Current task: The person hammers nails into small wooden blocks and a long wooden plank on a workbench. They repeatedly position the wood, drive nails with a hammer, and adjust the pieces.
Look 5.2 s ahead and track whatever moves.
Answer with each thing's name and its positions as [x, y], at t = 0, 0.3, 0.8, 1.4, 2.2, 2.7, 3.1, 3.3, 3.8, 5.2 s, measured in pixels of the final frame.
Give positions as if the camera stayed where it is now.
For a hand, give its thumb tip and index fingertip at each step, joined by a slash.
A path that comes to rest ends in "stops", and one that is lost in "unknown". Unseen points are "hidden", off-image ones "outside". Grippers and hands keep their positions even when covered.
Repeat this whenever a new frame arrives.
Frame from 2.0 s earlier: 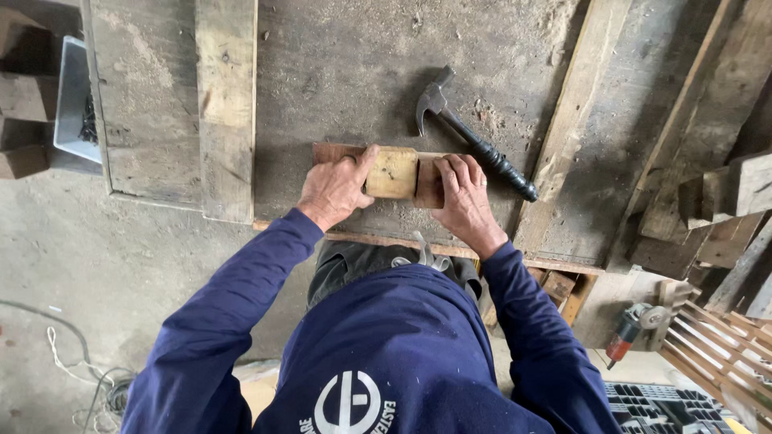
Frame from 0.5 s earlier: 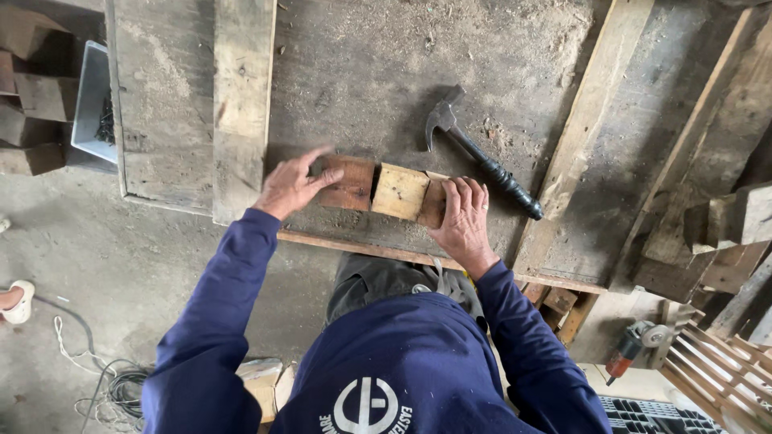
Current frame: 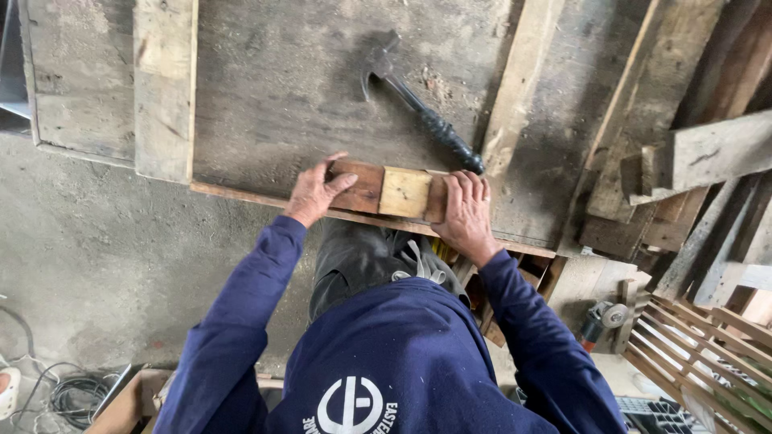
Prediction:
reddish wooden block: [357, 186] [405, 193] [405, 193] [405, 193] [405, 193] [405, 193] [405, 193] [405, 193] [405, 193] [379, 194]
pale yellow wooden block: [405, 193] [433, 202] [467, 202] [490, 218] [506, 227] [506, 227] [506, 227] [506, 227] [506, 227] [466, 217]
brown wooden block: [440, 199] [500, 223] [586, 251] [597, 260] [565, 256] [584, 233] [584, 233] [586, 243] [590, 247] [581, 250]
left hand: [350, 179]/[342, 152] [413, 201]/[386, 145] [464, 231]/[464, 177] [485, 239]/[500, 188] [538, 293]/[530, 248] [577, 234]/[545, 230] [568, 231]/[529, 237] [571, 237]/[529, 237] [582, 243]/[543, 244] [358, 216]/[364, 156]
right hand: [433, 224]/[449, 175] [494, 243]/[525, 205] [572, 267]/[599, 229] [612, 300]/[655, 270] [601, 261]/[576, 239] [587, 266]/[586, 244] [591, 271]/[619, 231] [605, 276]/[633, 225] [598, 280]/[626, 232] [460, 245]/[470, 196]

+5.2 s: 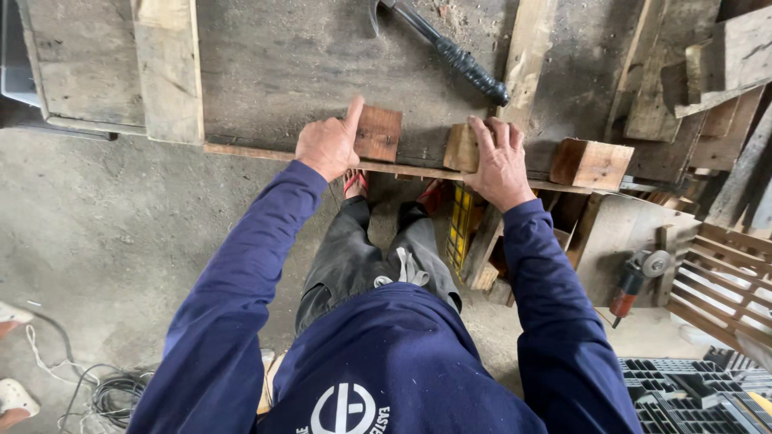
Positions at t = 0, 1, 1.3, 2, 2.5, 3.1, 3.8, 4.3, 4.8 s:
reddish wooden block: [375, 133] [359, 107] stops
brown wooden block: [591, 164] [591, 164] [599, 161] [617, 154] [597, 150] [590, 150] [577, 168] [571, 185] [571, 185]
long dark weathered plank: [748, 48] [748, 48] [748, 48] [748, 48] [748, 48] [748, 48] outside outside outside
left hand: [357, 162]/[355, 93] [408, 135]/[414, 138] [529, 175]/[525, 182] [734, 158]/[724, 152] [709, 161]/[706, 156] [707, 168]/[710, 161] [700, 178]/[693, 170] outside/[711, 53] [704, 127]/outside
right hand: [465, 176]/[471, 118] [462, 181]/[486, 127] [633, 161]/[649, 145] outside outside outside outside outside outside

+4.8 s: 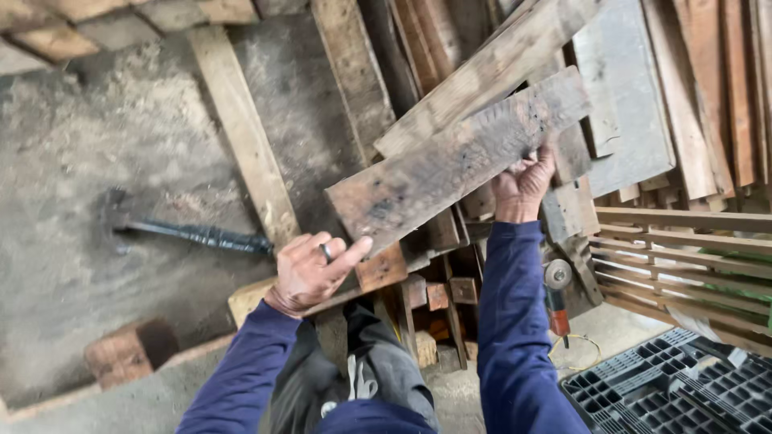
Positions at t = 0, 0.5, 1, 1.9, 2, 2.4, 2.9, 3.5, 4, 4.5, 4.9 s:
claw hammer: [187, 233] [187, 233] [187, 233] [187, 233] [187, 233] [187, 233] [187, 233] [187, 233] [181, 240] [244, 253] [374, 332]
long dark weathered plank: [458, 159] [360, 240] [254, 293] [245, 313] [251, 311] [258, 309] stops
bunch of nails: hidden hidden hidden hidden hidden hidden hidden [240, 322] [150, 327] [167, 340] [301, 311]
left hand: [347, 249]/[365, 235] [192, 333]/[202, 314] [100, 378]/[101, 375] [375, 310]/[347, 238] [376, 307]/[348, 242] [375, 302]/[350, 242] [382, 309]/[355, 244] [223, 311]/[233, 297] [139, 313]/[147, 304] [160, 319]/[169, 323] [301, 291]/[304, 302]
right hand: [566, 132]/[534, 116] [425, 246]/[421, 236] [305, 308]/[301, 309] [352, 295]/[405, 273] [355, 294]/[406, 273] [361, 292]/[407, 267] [357, 297]/[413, 273] [265, 301]/[259, 290] [211, 256]/[206, 233] [248, 309]/[255, 292] [341, 380]/[349, 379]

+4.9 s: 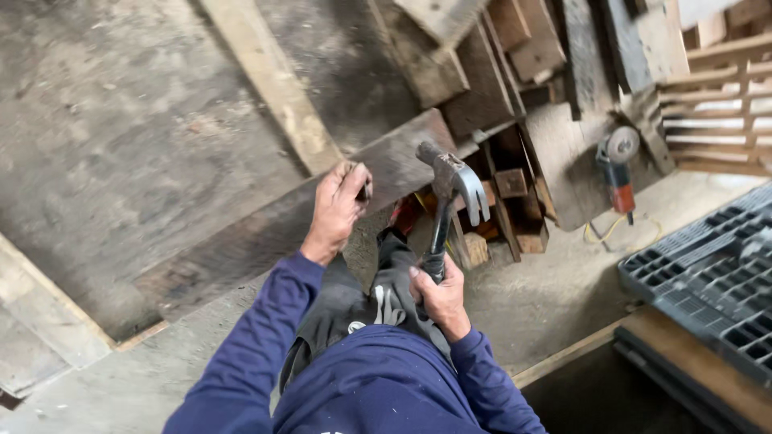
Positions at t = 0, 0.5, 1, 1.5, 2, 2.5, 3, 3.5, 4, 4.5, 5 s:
claw hammer: [443, 217] [499, 237] [476, 230] [532, 257] [597, 335] [654, 408] [577, 256] [495, 211] [505, 211] [524, 217] [517, 203]
long dark weathered plank: [296, 217] [296, 217] [296, 217] [296, 217] [325, 217] [323, 220] [320, 228] [363, 233] stops
bunch of nails: [363, 190] [452, 145] [459, 150] [472, 158] [452, 149] [432, 136] [417, 140] [417, 119] [441, 170] [454, 169] [456, 153]
left hand: [361, 167]/[365, 180] [472, 138]/[459, 138] [475, 150]/[474, 141] [482, 160]/[487, 153] [463, 144]/[470, 131] [441, 129]/[445, 121] [431, 127]/[426, 118] [437, 108]/[433, 106] [432, 141]/[444, 142] [462, 146]/[456, 149] [448, 136]/[462, 144]
right hand: [413, 268]/[422, 267] [477, 273]/[485, 273] [455, 272]/[460, 272] [489, 297]/[485, 287] [517, 328]/[517, 306] [511, 302]/[498, 291] [478, 260]/[472, 265] [483, 252]/[478, 257] [497, 249]/[491, 261] [515, 252]/[506, 264] [511, 234]/[503, 247]

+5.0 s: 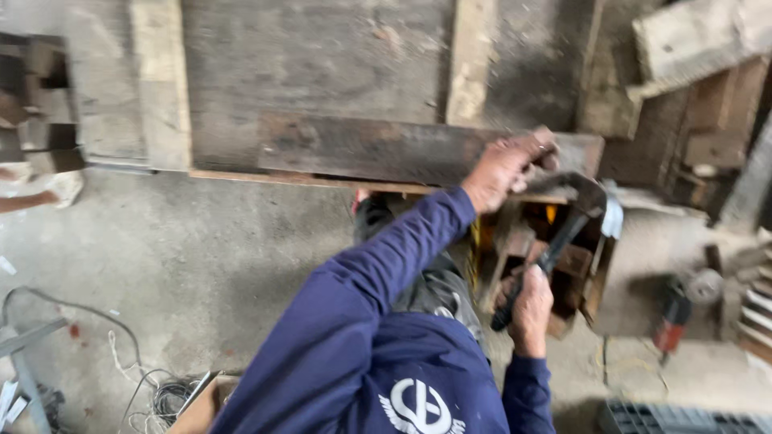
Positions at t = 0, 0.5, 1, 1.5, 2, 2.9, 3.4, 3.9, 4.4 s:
reddish wooden block: hidden hidden hidden hidden hidden hidden hidden [237, 165] [226, 135]
claw hammer: [562, 239] [555, 254] [566, 242] [570, 232] [555, 227] [555, 233] [534, 83] [516, 77] [516, 77]
long dark weathered plank: [428, 153] [428, 153] [428, 153] [400, 140] [388, 142] [396, 154] [408, 154] stops
left hand: [543, 137]/[549, 154] [558, 157]/[558, 149] [553, 166]/[553, 160] [509, 124]/[513, 134] [506, 120]/[510, 132] [509, 120]/[515, 133] [407, 206]/[409, 208] [231, 165]/[236, 165] [243, 155]/[234, 169]
right hand: [534, 266]/[519, 274] [518, 282]/[509, 289] [532, 271]/[529, 277] [571, 271]/[561, 271] [537, 253]/[529, 255] [537, 266]/[529, 270] [549, 134]/[587, 112] [327, 251]/[329, 227] [303, 179]/[291, 170]

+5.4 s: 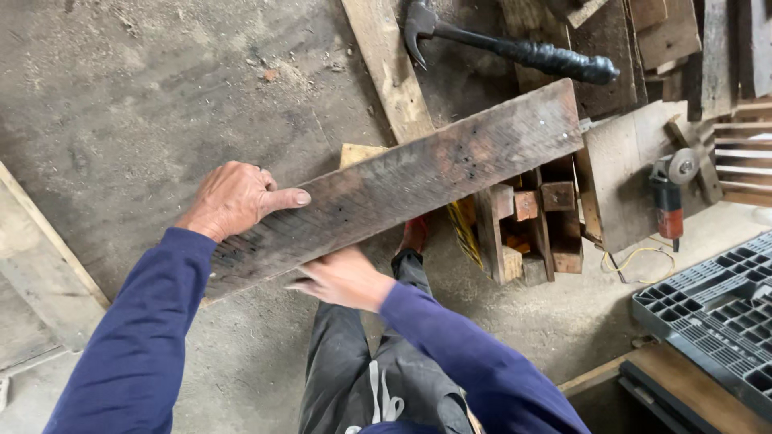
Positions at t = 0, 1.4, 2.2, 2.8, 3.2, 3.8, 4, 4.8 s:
reddish wooden block: hidden [187, 256] [129, 241] stops
claw hammer: [507, 48] [507, 48] [507, 48] [507, 48] [507, 48] [507, 48] [507, 48] [468, 54]
long dark weathered plank: [392, 188] [425, 177] [398, 177] [387, 176] [382, 181] [381, 185] [376, 192] [361, 187]
left hand: [306, 202]/[268, 207] [205, 304]/[169, 221] [350, 242]/[294, 153] [404, 225]/[362, 145] [403, 220]/[360, 146] [405, 217]/[359, 148] [403, 221]/[364, 147] [407, 223]/[369, 156]
right hand: [298, 287]/[292, 257] [415, 214]/[404, 194] [405, 215]/[403, 185] [407, 215]/[404, 191] [402, 212]/[401, 189] [402, 216]/[398, 188] [404, 217]/[399, 188] [516, 88]/[525, 64]

